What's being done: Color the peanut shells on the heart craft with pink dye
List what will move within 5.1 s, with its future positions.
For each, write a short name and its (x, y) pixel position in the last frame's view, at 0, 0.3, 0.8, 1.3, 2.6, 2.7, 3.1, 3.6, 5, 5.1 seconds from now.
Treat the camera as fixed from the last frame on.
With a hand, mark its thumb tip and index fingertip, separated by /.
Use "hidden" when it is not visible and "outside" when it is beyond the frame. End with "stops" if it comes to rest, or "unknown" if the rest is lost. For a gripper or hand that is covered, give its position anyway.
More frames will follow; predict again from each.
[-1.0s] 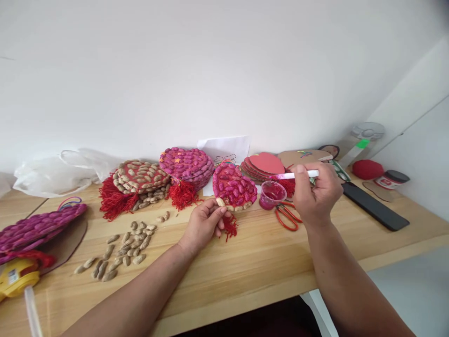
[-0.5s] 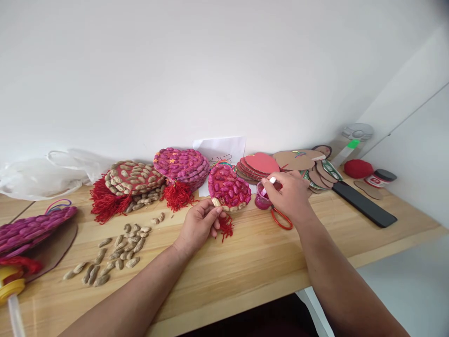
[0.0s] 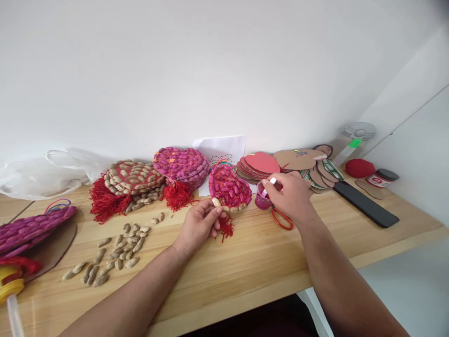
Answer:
white brush pen with pink tip: (269, 185) (280, 176) (283, 177) (243, 200) (240, 202) (239, 202) (240, 199) (241, 198) stops
right hand: (264, 181)/(268, 188) (279, 169)/(278, 174) (284, 170)/(281, 175) (244, 199)/(242, 201) (239, 202)/(239, 203) (238, 202)/(238, 203) (240, 199)/(240, 200) stops

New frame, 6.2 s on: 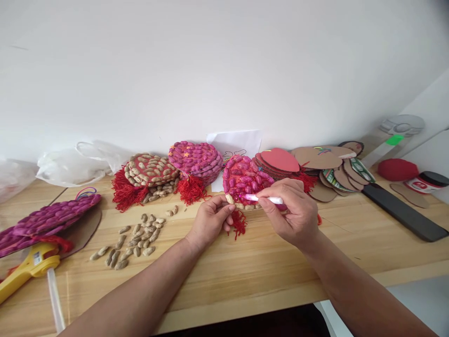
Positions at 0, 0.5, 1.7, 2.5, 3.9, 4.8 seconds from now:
white brush pen with pink tip: (263, 198) (262, 200) (260, 198) (261, 200) (261, 200) (308, 198)
right hand: (261, 199)/(260, 199) (260, 199)/(259, 198) (258, 199)/(258, 197) (259, 200)/(257, 199) (259, 200)/(259, 200) (320, 195)/(306, 193)

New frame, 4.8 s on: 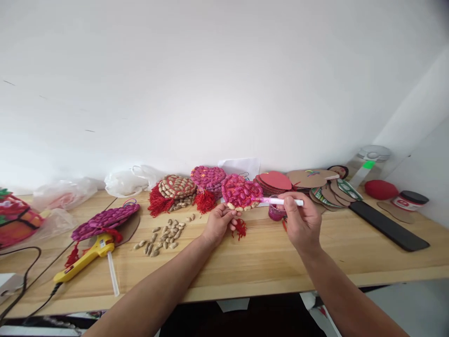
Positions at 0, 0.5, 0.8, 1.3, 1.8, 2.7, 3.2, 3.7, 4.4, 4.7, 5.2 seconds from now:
pink peanut-shell heart craft with red tassel: (241, 192) (236, 218) (240, 239) (231, 258) (231, 262) (224, 258) (226, 244) (228, 241) (241, 229) (237, 216) (232, 216)
white brush pen with pink tip: (282, 201) (296, 233) (293, 231) (292, 230) (291, 231) (296, 230) (298, 229) (299, 229) (307, 209) (310, 200) (284, 200)
left hand: (241, 210)/(233, 210) (238, 251)/(230, 240) (240, 273)/(233, 262) (234, 287)/(230, 276) (232, 288)/(229, 278) (224, 287)/(232, 274) (231, 268)/(233, 259) (230, 265)/(234, 255) (235, 248)/(233, 243) (232, 233)/(229, 234) (237, 241)/(234, 238)
right hand: (287, 198)/(282, 198) (305, 226)/(300, 228) (299, 225)/(298, 228) (297, 225)/(300, 229) (294, 224)/(300, 229) (298, 223)/(301, 227) unknown

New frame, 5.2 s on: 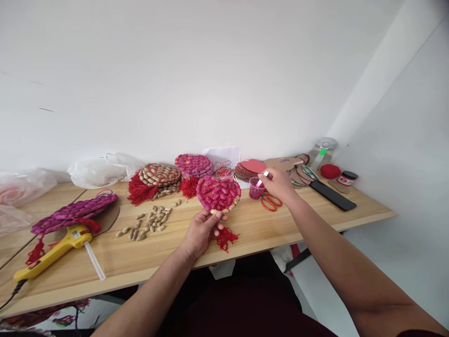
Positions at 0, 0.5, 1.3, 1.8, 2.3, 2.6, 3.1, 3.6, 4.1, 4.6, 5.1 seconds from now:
pink peanut-shell heart craft with red tassel: (218, 194) (215, 190) (214, 191) (214, 192) (214, 191) (216, 190) (217, 189) (217, 188) (218, 188) (220, 189) (228, 199)
white brush pen with pink tip: (262, 180) (262, 179) (252, 197) (253, 197) (255, 192) (251, 195) (250, 197) (249, 201) (244, 208) (247, 208) (249, 217)
left hand: (224, 213)/(221, 213) (221, 213)/(219, 211) (222, 211)/(221, 212) (222, 211)/(221, 213) (221, 211)/(220, 213) (221, 212)/(221, 212) (221, 212)/(220, 212) (220, 212)/(220, 212) (221, 212)/(220, 212) (221, 212)/(220, 214) (226, 217)/(222, 224)
right hand: (260, 175)/(261, 179) (260, 173)/(262, 178) (255, 192)/(253, 193) (256, 195)/(253, 194) (257, 191)/(254, 190) (251, 195)/(249, 195) (248, 199)/(246, 198) (247, 202)/(244, 201) (245, 208)/(242, 208) (247, 208)/(243, 208) (250, 217)/(246, 217)

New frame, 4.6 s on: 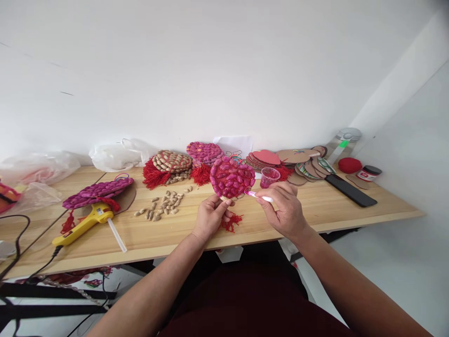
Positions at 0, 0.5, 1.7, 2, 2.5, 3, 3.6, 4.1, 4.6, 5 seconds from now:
pink peanut-shell heart craft with red tassel: (232, 177) (240, 187) (237, 184) (234, 181) stops
white brush pen with pink tip: (260, 197) (261, 206) (266, 205) (272, 198) (272, 197) (272, 197) (273, 195) (269, 197) (263, 203) (258, 207)
left hand: (233, 199)/(231, 201) (237, 205)/(233, 211) (236, 201)/(232, 207) stops
right hand: (260, 197)/(257, 197) (262, 206)/(258, 206) (270, 206)/(267, 205) (274, 200)/(270, 197) (275, 198)/(272, 195) (276, 198)/(273, 194) (274, 197)/(271, 194) (270, 198)/(266, 196) (262, 205)/(258, 203) (257, 210)/(253, 208)

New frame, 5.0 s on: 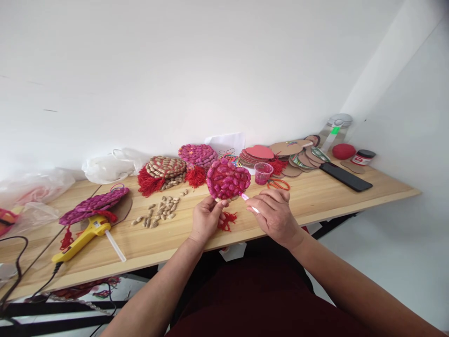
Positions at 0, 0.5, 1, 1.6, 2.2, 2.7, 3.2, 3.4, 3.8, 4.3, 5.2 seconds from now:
white brush pen with pink tip: (250, 203) (258, 196) (263, 191) (264, 190) (268, 187) (265, 188) (267, 187) (266, 188) (267, 186) (264, 188) (263, 186)
right hand: (250, 206)/(246, 205) (259, 198)/(255, 197) (265, 192)/(261, 189) (267, 189)/(264, 186) (270, 186)/(267, 184) (269, 186)/(266, 184) (270, 186)/(267, 184) (270, 189)/(266, 186) (270, 185)/(266, 183) stops

